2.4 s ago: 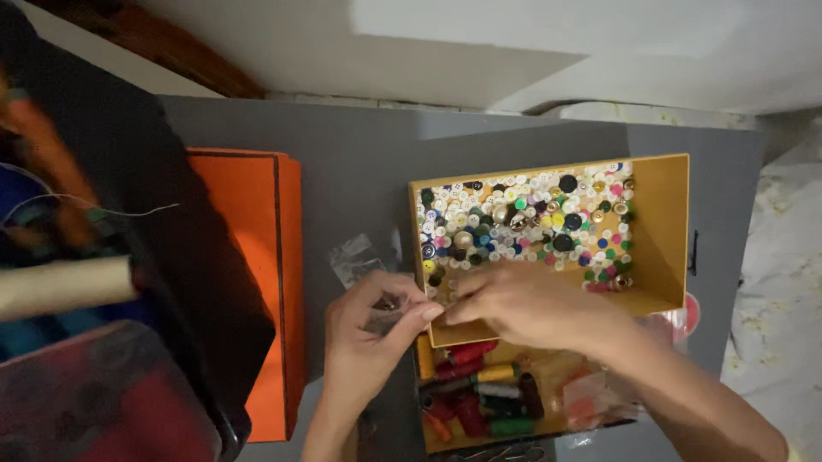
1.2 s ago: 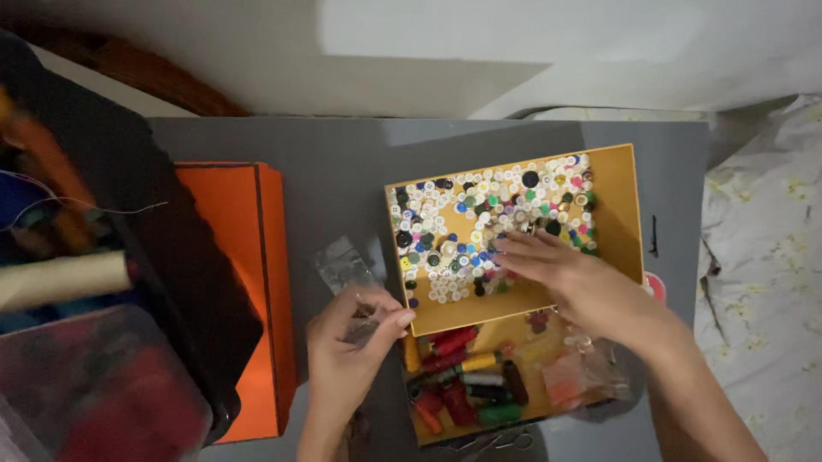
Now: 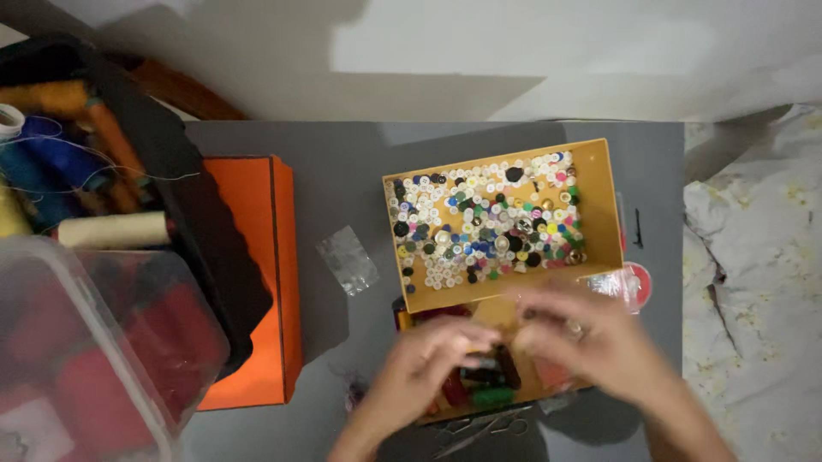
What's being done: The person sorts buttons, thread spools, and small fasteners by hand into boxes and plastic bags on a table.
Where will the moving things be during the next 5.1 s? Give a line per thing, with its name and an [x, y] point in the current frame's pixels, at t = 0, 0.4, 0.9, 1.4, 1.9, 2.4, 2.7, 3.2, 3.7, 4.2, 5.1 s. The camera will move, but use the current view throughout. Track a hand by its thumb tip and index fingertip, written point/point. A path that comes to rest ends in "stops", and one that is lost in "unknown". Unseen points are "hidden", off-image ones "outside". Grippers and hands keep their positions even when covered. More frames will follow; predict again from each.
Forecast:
clear zip bag with red stripe: hidden hidden hidden [587, 328] [597, 336] [620, 397] [620, 397] [600, 418] [531, 445] [510, 433] [507, 411]
clear bag of orange buttons: [555, 370] [555, 370] [555, 370] [555, 370] [555, 370] [547, 360] [529, 324] [526, 317] stops
left hand: [459, 340]/[486, 337] [479, 382]/[480, 354] [482, 412]/[488, 387] [492, 428]/[499, 400] [504, 430]/[508, 404] [553, 414]/[544, 353] [531, 355]/[520, 312] [597, 455]/[597, 413] [505, 400]/[506, 388] [507, 416]/[493, 408] [483, 393]/[477, 389]
right hand: [526, 338]/[517, 300] [564, 351]/[555, 340] [502, 318]/[504, 308] [622, 293]/[624, 288] [599, 361]/[601, 347] [603, 364]/[586, 365] [611, 346]/[626, 326] [618, 383]/[611, 380] [526, 412]/[523, 385] [511, 389]/[499, 371] [495, 407]/[506, 392]

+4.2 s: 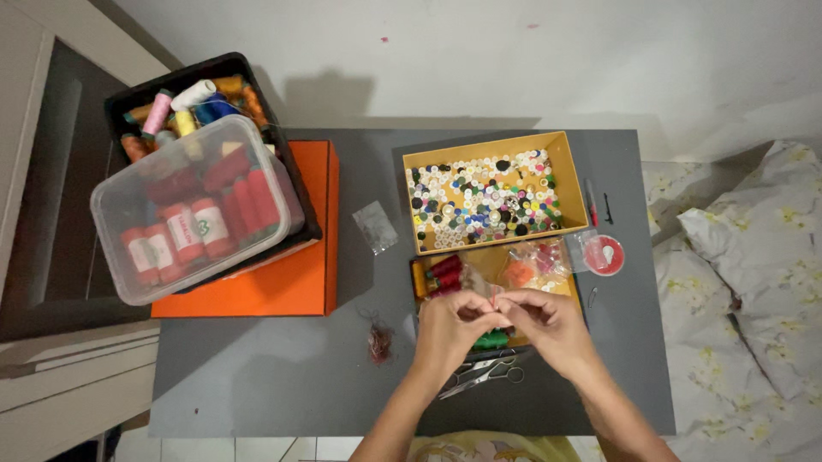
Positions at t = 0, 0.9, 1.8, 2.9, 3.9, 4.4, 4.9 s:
clear zip bag with red stripe: [495, 299] [489, 275] [500, 290] [555, 320] [565, 320] stops
left hand: [501, 316]/[491, 315] [483, 305]/[479, 303] [510, 330]/[501, 330] [526, 329]/[530, 314] [537, 332]/[535, 302] stops
right hand: [508, 309]/[499, 300] [491, 310]/[499, 299] [516, 291]/[516, 275] [586, 333]/[576, 324] [601, 330]/[599, 317] [608, 343]/[594, 326] [588, 330]/[578, 321]

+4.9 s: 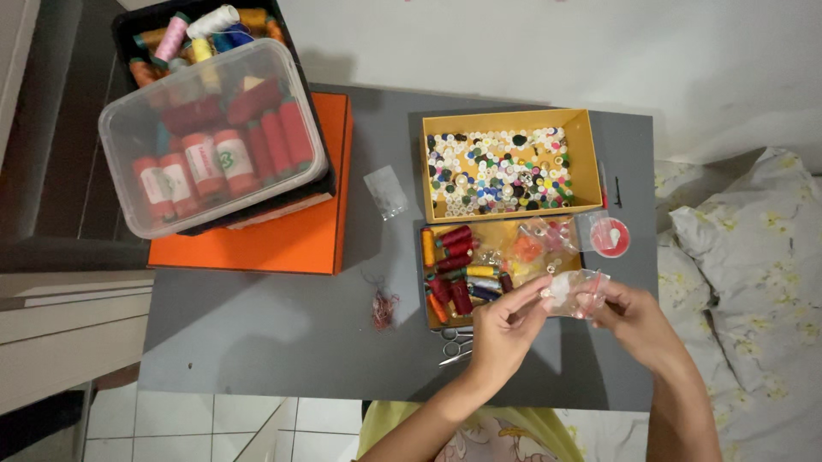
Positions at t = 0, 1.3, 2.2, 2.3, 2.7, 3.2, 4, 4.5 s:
clear zip bag with red stripe: [573, 294] [521, 303] [408, 287] [404, 283] [397, 284] [392, 283] [408, 189] [412, 178]
left hand: [548, 304]/[545, 277] [498, 317]/[493, 282] [376, 259]/[398, 262] [366, 252]/[389, 259] [349, 248]/[379, 259] [342, 253]/[375, 263] [360, 151]/[392, 169] [368, 145]/[398, 159]
right hand: [586, 304]/[577, 296] [542, 316]/[534, 309] [459, 288]/[455, 274] [469, 259]/[470, 245] [459, 271]/[459, 255] [431, 312]/[429, 301] [502, 168]/[495, 163] [496, 173]/[491, 167]

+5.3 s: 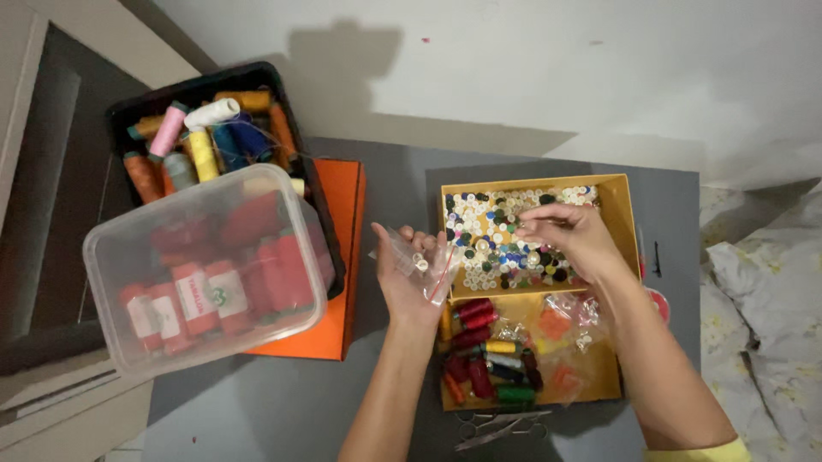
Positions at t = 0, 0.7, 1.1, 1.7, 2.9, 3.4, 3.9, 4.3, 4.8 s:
clear zip bag with red stripe: [421, 266] [418, 266] [414, 267] [396, 267] [457, 258] [463, 262] stops
small bunch of metallic buttons: hidden hidden hidden [510, 227] [547, 302] [547, 287] [537, 284] hidden hidden
left hand: [371, 226]/[404, 241] [368, 227]/[402, 244] [362, 227]/[398, 243] [344, 228]/[379, 241] [408, 221]/[441, 241] [413, 224]/[446, 247] [408, 224]/[441, 249] [402, 231]/[436, 257] [411, 229]/[441, 255]
right hand: [527, 226]/[522, 218] [497, 254]/[495, 242] [499, 261]/[499, 252] [503, 235]/[500, 220] [510, 297]/[505, 275] [541, 300]/[531, 283] [513, 288]/[512, 269] [489, 286]/[495, 268] [485, 291]/[485, 275]

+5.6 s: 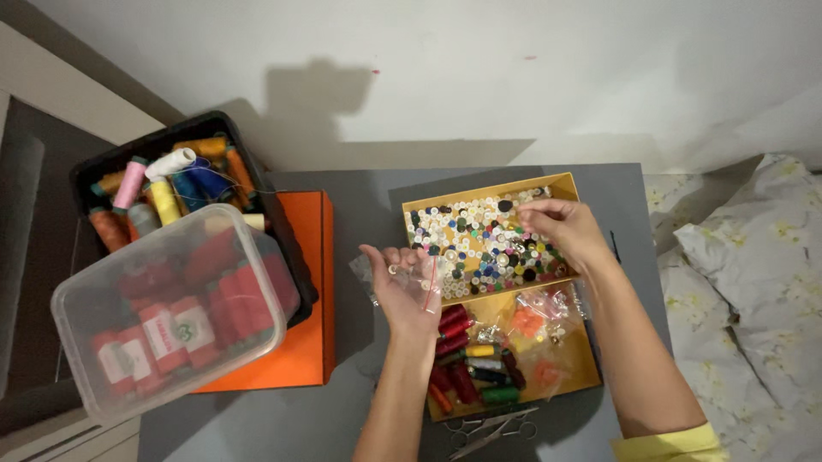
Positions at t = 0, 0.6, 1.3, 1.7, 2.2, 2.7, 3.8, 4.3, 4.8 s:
clear zip bag with red stripe: [411, 277] [408, 277] [411, 286] [409, 283] [419, 283] [426, 279] [417, 278] [411, 325] [394, 342]
left hand: [360, 249]/[392, 270] [360, 249]/[391, 271] [362, 252]/[394, 273] [359, 251]/[393, 273] [366, 250]/[399, 269] [369, 248]/[401, 264] [357, 251]/[393, 264] [347, 297]/[387, 312] [329, 307]/[368, 327]
right hand: [529, 215]/[522, 208] [558, 210]/[555, 198] [562, 222]/[549, 219] [563, 215]/[548, 207] [519, 246]/[508, 239] [521, 258]/[519, 251] [549, 257]/[539, 243] [452, 336]/[453, 319] [547, 310]/[544, 290]

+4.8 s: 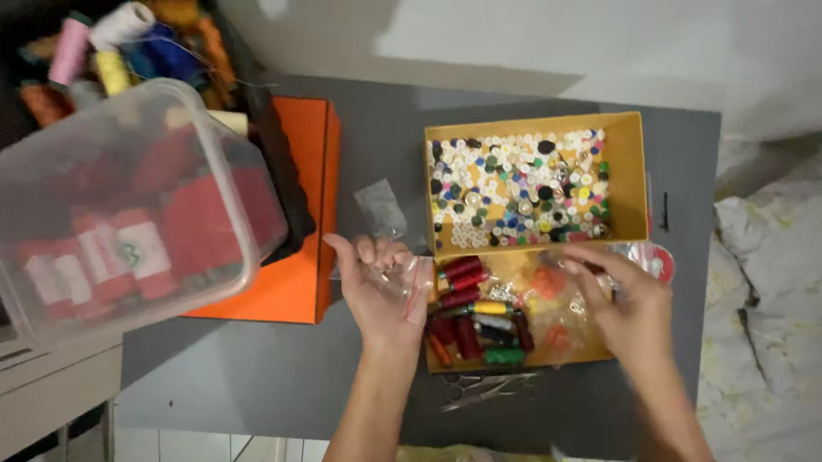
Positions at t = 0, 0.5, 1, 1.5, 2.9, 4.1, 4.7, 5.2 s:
clear zip bag with red stripe: [396, 282] [383, 286] [378, 301] [372, 327] [382, 303] [399, 289] [389, 297] [403, 295]
left hand: [325, 237]/[368, 263] [315, 247]/[355, 269] [307, 262]/[350, 285] [295, 282]/[339, 305] [318, 253]/[358, 281] [340, 240]/[379, 270] [326, 245]/[368, 274] [342, 241]/[380, 272]
right hand: [572, 266]/[573, 245] [501, 320]/[494, 304] [480, 327]/[481, 317] [531, 318]/[526, 307] [469, 347]/[461, 336] [475, 347]/[473, 332] [473, 345]/[473, 340] [516, 349]/[471, 318]

